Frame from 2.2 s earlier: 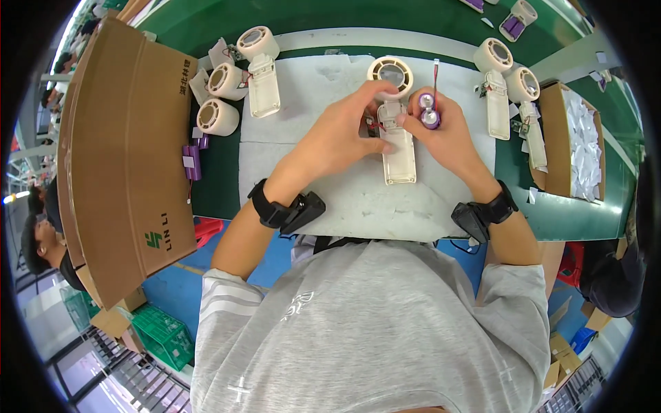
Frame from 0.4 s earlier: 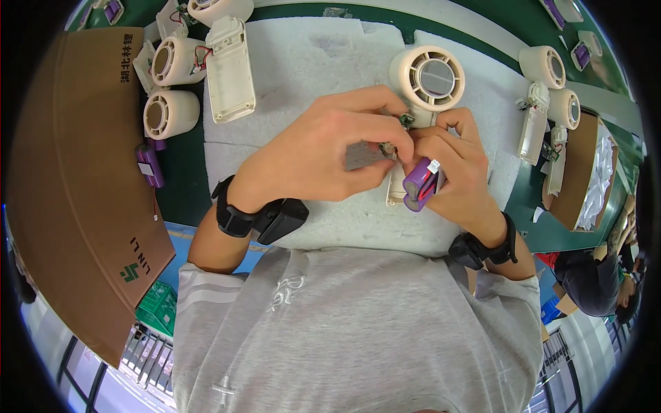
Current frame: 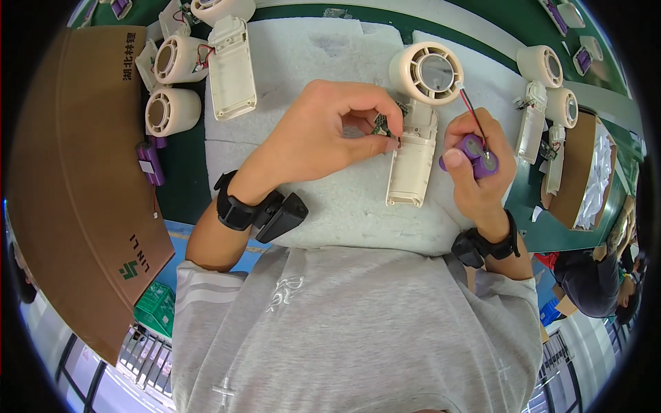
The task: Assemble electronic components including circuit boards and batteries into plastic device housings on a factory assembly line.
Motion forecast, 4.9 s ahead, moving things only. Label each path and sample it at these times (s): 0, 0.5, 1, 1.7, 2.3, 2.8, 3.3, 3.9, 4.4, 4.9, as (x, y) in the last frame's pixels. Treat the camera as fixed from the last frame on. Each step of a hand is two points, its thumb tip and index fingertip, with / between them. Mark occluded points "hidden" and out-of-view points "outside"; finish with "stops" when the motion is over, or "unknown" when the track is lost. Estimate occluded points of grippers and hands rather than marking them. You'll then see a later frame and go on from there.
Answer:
purple battery pack: (473, 158) (466, 175) (461, 176) (456, 169) (456, 165) (458, 164) (460, 169) (461, 156) stops
small green circuit board: (384, 124) (390, 128) (398, 129) (398, 129) (406, 124) (407, 122) (415, 124) (423, 123) (424, 124) (430, 127)
left hand: (386, 146)/(394, 134) (399, 155)/(402, 133) (405, 149)/(405, 134) (381, 148)/(411, 128) (386, 138)/(406, 114) (387, 140)/(405, 115) (393, 141)/(422, 114) (394, 136)/(424, 110) (392, 134)/(421, 110) (394, 132)/(429, 113)
right hand: (441, 148)/(449, 135) (432, 150)/(432, 139) (429, 146)/(432, 136) (416, 154)/(414, 145) (417, 152)/(416, 143) (419, 150)/(416, 143) (420, 150)/(422, 136) (424, 137)/(437, 107) (425, 133)/(438, 107) (424, 135)/(433, 111)

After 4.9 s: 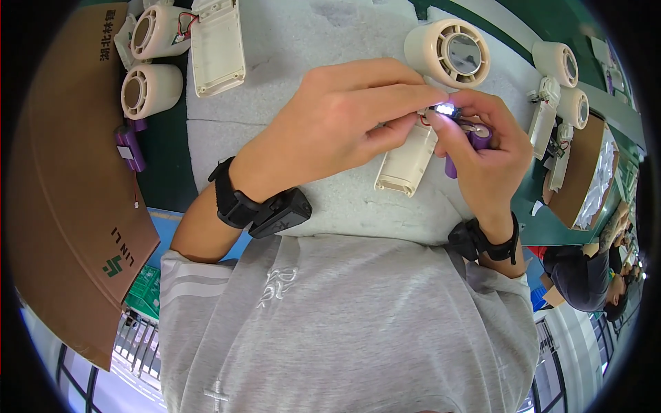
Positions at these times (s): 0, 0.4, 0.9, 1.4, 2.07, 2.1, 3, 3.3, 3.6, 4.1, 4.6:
purple battery pack: (467, 145) (454, 163) (472, 146) (472, 139) (471, 139) (471, 139) (475, 148) (473, 151) (470, 153) (469, 157) (469, 159)
small green circuit board: (440, 110) (441, 103) (443, 107) (435, 104) (441, 105) (441, 105) (436, 113) (431, 118) stops
left hand: (400, 113)/(443, 95) (400, 108)/(442, 86) (402, 112)/(443, 88) (394, 112)/(428, 85) (400, 115)/(427, 95) (400, 114)/(428, 96) (401, 132)/(431, 98) (399, 132)/(428, 98) (395, 133)/(422, 102) (399, 130)/(417, 103) (408, 131)/(419, 101)
right hand: (432, 118)/(443, 92) (446, 122)/(454, 92) (433, 123)/(455, 89) (427, 118)/(453, 89) (434, 117)/(454, 87) (434, 116)/(454, 87) (441, 118)/(456, 102) (437, 125)/(449, 115) stops

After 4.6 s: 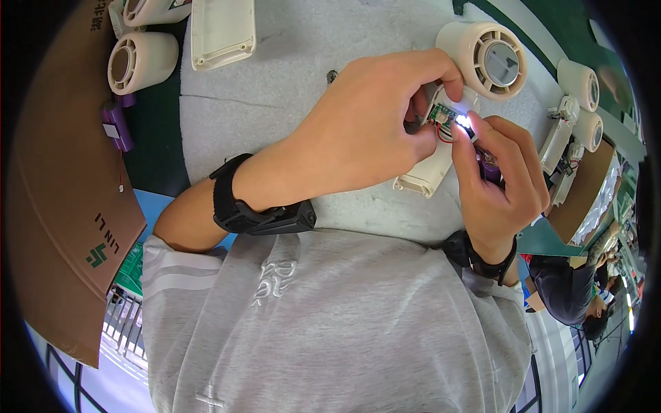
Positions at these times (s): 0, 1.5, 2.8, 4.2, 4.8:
cream handheld fan housing: (454, 112) (455, 109) (444, 86) (434, 78) (424, 68)
purple battery pack: (489, 168) (480, 190) (494, 150) (467, 122) (453, 112)
small green circuit board: (452, 119) (456, 123) (440, 95) (431, 86) (419, 74)
left hand: (427, 129)/(444, 99) (428, 115)/(464, 121) (419, 97)/(471, 111) (399, 96)/(443, 79) (393, 82)/(432, 62)
right hand: (458, 131)/(471, 118) (444, 173)/(467, 140) (509, 149)/(484, 122) (471, 147)/(478, 142) (468, 132)/(472, 125)

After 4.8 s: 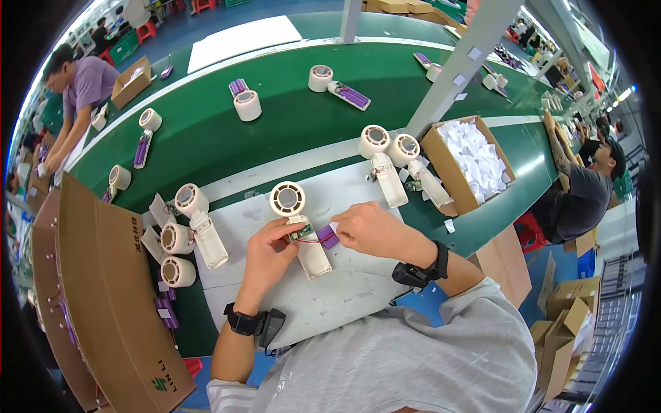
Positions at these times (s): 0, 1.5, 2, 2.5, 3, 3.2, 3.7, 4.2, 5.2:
cream handheld fan housing: (301, 229) (320, 225) (308, 241) (314, 239) (318, 238) (320, 236) (323, 235) (326, 226) (348, 205)
purple battery pack: (330, 235) (339, 230) (339, 255) (339, 257) (317, 260) (315, 260) (318, 256) (316, 251) (335, 248)
small green circuit board: (301, 233) (322, 230) (315, 247) (321, 246) (329, 243) (331, 242) (334, 241) (335, 236) (352, 211)
left hand: (293, 246)/(301, 224) (294, 244)/(302, 221) (294, 246)/(298, 223) (297, 244)/(299, 223) (293, 245)/(300, 222) (291, 245)/(301, 223) (293, 244)/(301, 224) (302, 252)/(300, 221) (320, 251)/(318, 222)
right hand: (346, 237)/(346, 232) (336, 237)/(320, 216) (346, 260)/(311, 237) (357, 276)/(316, 236) (332, 274)/(306, 243) (330, 273)/(305, 246) (331, 269)/(320, 255) (325, 268)/(318, 250) (334, 265)/(321, 243)

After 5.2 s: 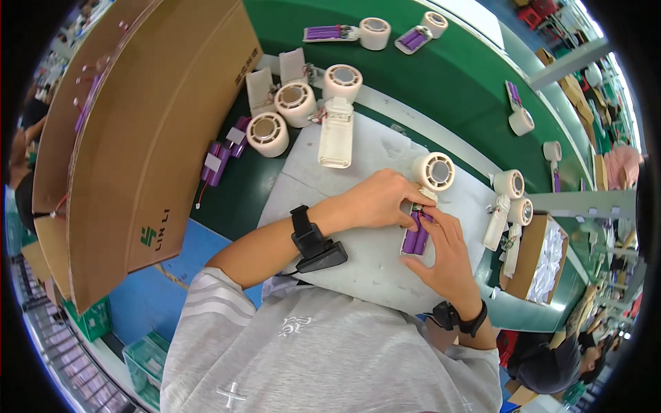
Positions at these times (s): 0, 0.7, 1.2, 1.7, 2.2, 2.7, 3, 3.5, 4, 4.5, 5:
cream handheld fan housing: (426, 201) (514, 165) stops
purple battery pack: (416, 233) (503, 123) stops
small green circuit board: (421, 208) (490, 84) (490, 84) (490, 84) (490, 84) hidden hidden hidden hidden hidden hidden
cream handheld fan housing: (339, 114) (339, 114) (362, 113) (408, 216) (414, 231) (408, 219) stops
purple battery pack: (214, 163) (214, 163) (220, 158) (211, 215) (443, 205) (410, 229) (413, 229) (405, 234) (436, 225) (432, 227) (429, 230)
small green circuit board: hidden hidden (343, 110) (386, 203) (386, 212) (385, 223) (382, 219) (378, 229) (381, 217) (379, 220) (388, 212)
left hand: (412, 228)/(431, 204) (365, 153)/(349, 147) (218, 191)/(210, 178) (166, 207)/(166, 179) (408, 225)/(418, 201) (375, 225)/(383, 219) (381, 227)/(392, 215) (375, 229)/(392, 220) (381, 233)/(388, 225) (381, 239)/(385, 227) (389, 227)/(391, 223)
right hand: (412, 248)/(423, 224) (399, 167)/(409, 129) (372, 130)/(384, 97) (410, 232)/(425, 196) (414, 214)/(428, 197) (397, 232)/(405, 217) (398, 230)/(411, 218) (395, 238)/(404, 222) (407, 232)/(424, 201) (417, 221)/(414, 210) (402, 234)/(403, 222)

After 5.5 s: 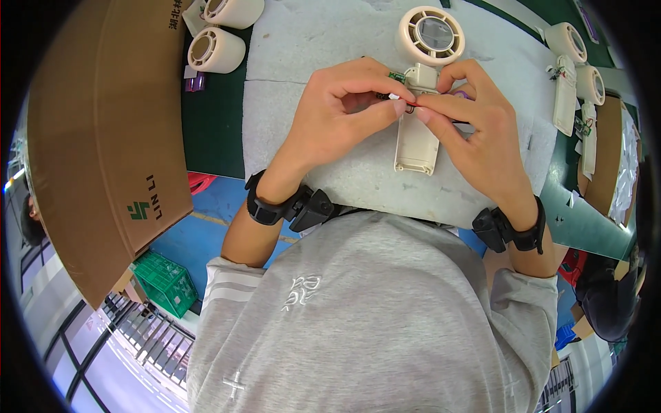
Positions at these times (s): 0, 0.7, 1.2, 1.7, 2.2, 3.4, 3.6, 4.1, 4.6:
purple battery pack: (462, 97) (465, 97) (464, 101) (469, 98) (470, 98) (464, 116) (463, 116) (470, 112) (473, 114)
small green circuit board: (395, 83) (395, 85) (397, 83) (394, 81) (395, 80) (427, 92) stops
left hand: (394, 108)/(408, 100) (392, 111)/(397, 72) (393, 108)/(397, 73) (395, 106)/(392, 73) (396, 106)/(393, 73) (393, 109)/(409, 87) (394, 109)/(411, 89) (408, 111)/(421, 74) (405, 111)/(425, 74)
right hand: (426, 113)/(423, 100) (431, 118)/(427, 109) (428, 113)/(431, 108) (433, 106)/(434, 100) (433, 102)/(433, 96) (427, 105)/(428, 73) (427, 106)/(428, 76) (422, 102)/(435, 80) (432, 98)/(441, 86)

